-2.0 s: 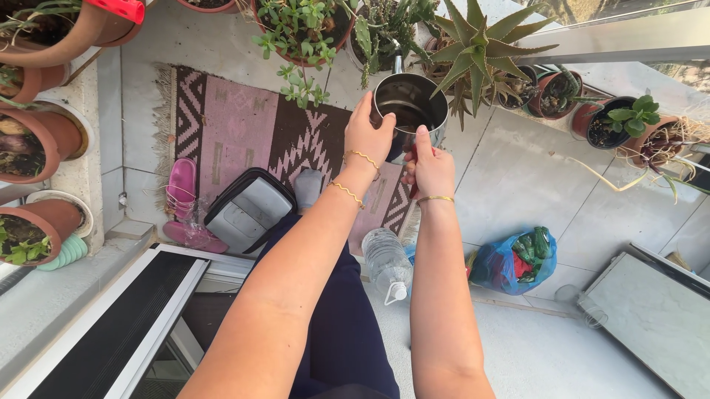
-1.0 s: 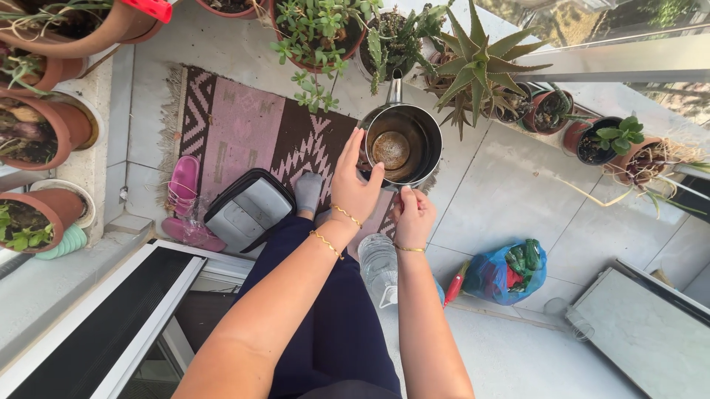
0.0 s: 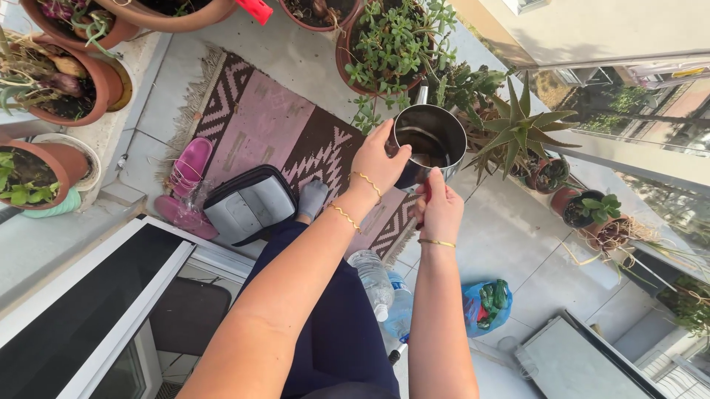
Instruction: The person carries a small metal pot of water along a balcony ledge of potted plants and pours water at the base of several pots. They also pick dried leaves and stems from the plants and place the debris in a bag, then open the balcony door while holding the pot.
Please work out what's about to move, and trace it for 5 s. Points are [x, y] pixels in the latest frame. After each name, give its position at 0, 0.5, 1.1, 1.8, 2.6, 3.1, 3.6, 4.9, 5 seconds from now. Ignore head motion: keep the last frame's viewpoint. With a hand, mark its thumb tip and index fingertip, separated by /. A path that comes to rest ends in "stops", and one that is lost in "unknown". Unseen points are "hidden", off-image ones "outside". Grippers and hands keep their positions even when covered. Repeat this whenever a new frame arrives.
steel teapot with red handle: [428, 143] [431, 147] [407, 148] [410, 106] [461, 125] [442, 150] [421, 123] [383, 118] [367, 108]
left hand: [407, 147]/[389, 119] [410, 150]/[391, 126] [386, 155]/[364, 134] [388, 113]/[361, 89] [441, 129]/[414, 104] [422, 156]/[398, 134] [400, 127]/[376, 103] [355, 134]/[330, 101] [338, 125]/[313, 93]
right hand: [438, 169]/[423, 191] [444, 169]/[427, 193] [420, 168]/[413, 197] [431, 125]/[417, 161] [483, 147]/[460, 179] [461, 171]/[445, 200] [443, 141]/[428, 176] [395, 157]/[390, 181] [380, 149]/[376, 172]

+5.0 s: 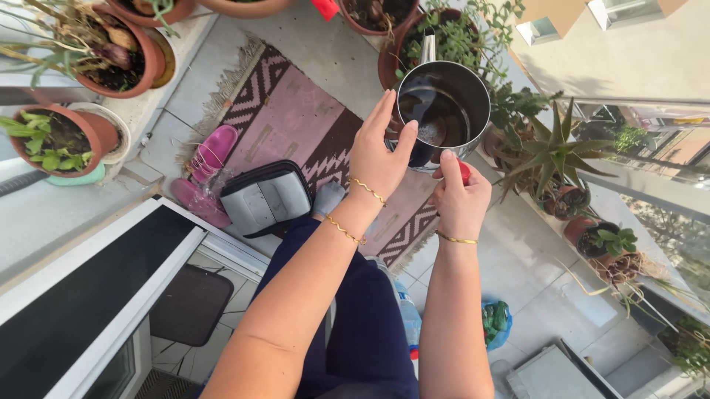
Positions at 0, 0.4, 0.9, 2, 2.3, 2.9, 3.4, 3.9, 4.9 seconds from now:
steel teapot with red handle: [443, 111] [417, 76] [431, 63] [390, 31] [407, 1] [429, 49] [409, 12] [444, 34] [435, 17]
left hand: [413, 124]/[391, 89] [391, 91]/[368, 50] [406, 72]/[379, 46] [375, 37]/[338, 24] outside [415, 52]/[379, 34] [395, 14]/outside [431, 38]/[390, 20] [424, 20]/outside
right hand: [448, 153]/[439, 175] [428, 122]/[416, 146] [449, 98]/[436, 125] [425, 34]/[406, 84] outside/[419, 54] [461, 53]/[438, 97] [444, 16]/[420, 67] [477, 39]/[451, 88] [473, 22]/[444, 65]

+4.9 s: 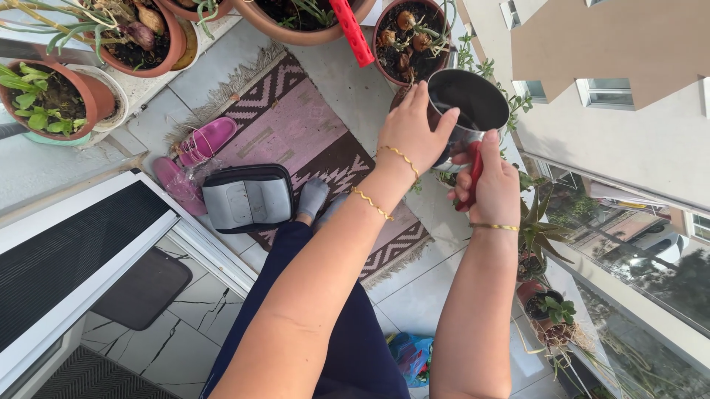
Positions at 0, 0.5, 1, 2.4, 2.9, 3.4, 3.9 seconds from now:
steel teapot with red handle: [465, 113] [441, 126] [406, 114] [279, 148] [172, 173] [84, 202] [61, 246]
left hand: [455, 112]/[420, 79] [425, 142]/[397, 100] [379, 134]/[353, 89] [257, 183]/[211, 148] [162, 208]/[109, 190] [86, 237]/[39, 224] [67, 272]/[24, 267]
right hand: [496, 131]/[462, 153] [454, 175]/[428, 184] [416, 173]/[393, 176] [323, 201]/[310, 205] [230, 217]/[234, 224] [149, 237]/[165, 246] [123, 272]/[145, 278]

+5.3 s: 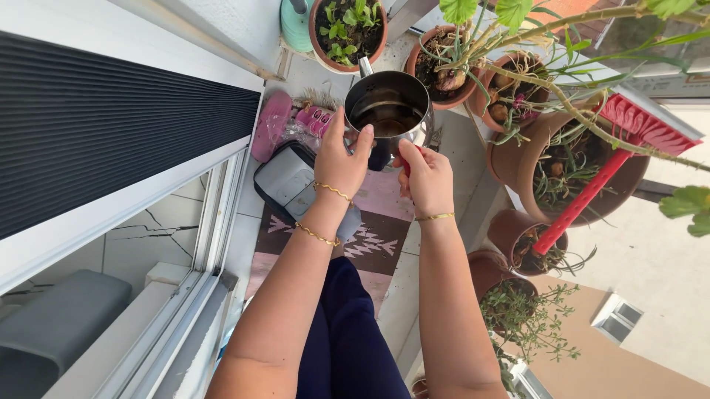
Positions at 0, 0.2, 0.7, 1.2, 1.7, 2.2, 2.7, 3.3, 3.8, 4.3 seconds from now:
steel teapot with red handle: [387, 115] [383, 103] [373, 83] [372, 80] [378, 72] [379, 63] [396, 59] [375, 69] [380, 73] [399, 60]
left hand: [369, 129]/[339, 106] [365, 113]/[338, 94] [356, 93]/[333, 75] [352, 91]/[326, 74] [362, 91]/[359, 82] [360, 77]/[351, 70] [376, 60]/[350, 50] [356, 76]/[346, 71] [360, 84]/[356, 86] [378, 72]/[371, 71]
right hand: [404, 141]/[397, 164] [399, 123]/[393, 150] [390, 108]/[382, 133] [385, 100]/[381, 126] [388, 85]/[400, 117] [382, 74]/[403, 107] [406, 55]/[405, 97] [380, 65]/[394, 109] [385, 69]/[406, 105] [408, 50]/[417, 94]

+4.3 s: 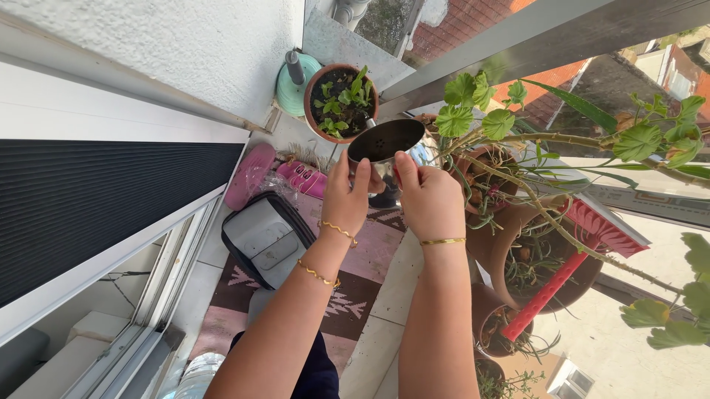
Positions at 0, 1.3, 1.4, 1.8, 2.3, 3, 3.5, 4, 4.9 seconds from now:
steel teapot with red handle: [390, 156] [440, 223] [460, 233] [536, 245] [568, 230] [573, 224] [578, 227] [542, 245] [512, 358]
left hand: [368, 163]/[361, 157] [418, 228]/[395, 198] [437, 237]/[415, 209] [505, 255]/[476, 218] [531, 260]/[489, 217] [542, 267]/[491, 221] [545, 272]/[490, 225] [521, 268]/[476, 223] [499, 393]/[491, 337]
right hand: [401, 154]/[405, 192] [438, 264]/[444, 270] [461, 271]/[469, 282] [545, 270]/[560, 286] [577, 249]/[605, 260] [576, 239]/[610, 253] [578, 244]/[610, 252] [555, 269]/[575, 277] outside

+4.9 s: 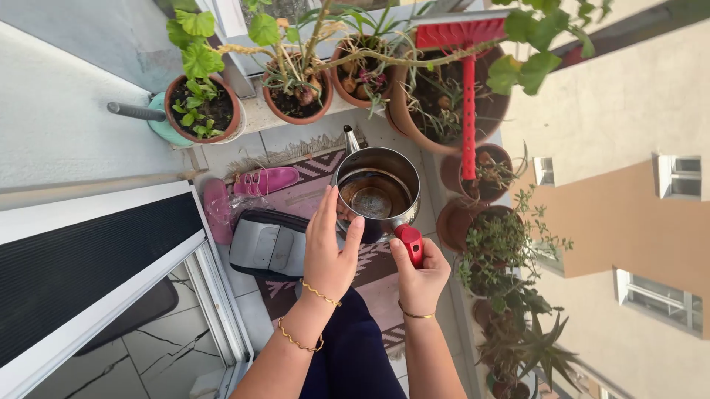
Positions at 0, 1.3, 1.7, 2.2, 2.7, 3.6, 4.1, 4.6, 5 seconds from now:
steel teapot with red handle: [376, 192] [395, 113] [397, 60] [410, 46] [405, 110] [493, 373] outside outside outside
left hand: [361, 221]/[333, 188] [338, 75]/[340, 75] [337, 25]/[353, 39] outside/[377, 3] [347, 76]/[353, 63] [458, 322]/[463, 310] [631, 382]/[620, 382] [676, 395]/[659, 395] [624, 362]/[612, 357]
right hand: [396, 241]/[402, 241] [480, 106]/[465, 114] [489, 67]/[475, 61] [474, 83]/[458, 82] [475, 135]/[478, 120] outside outside outside outside

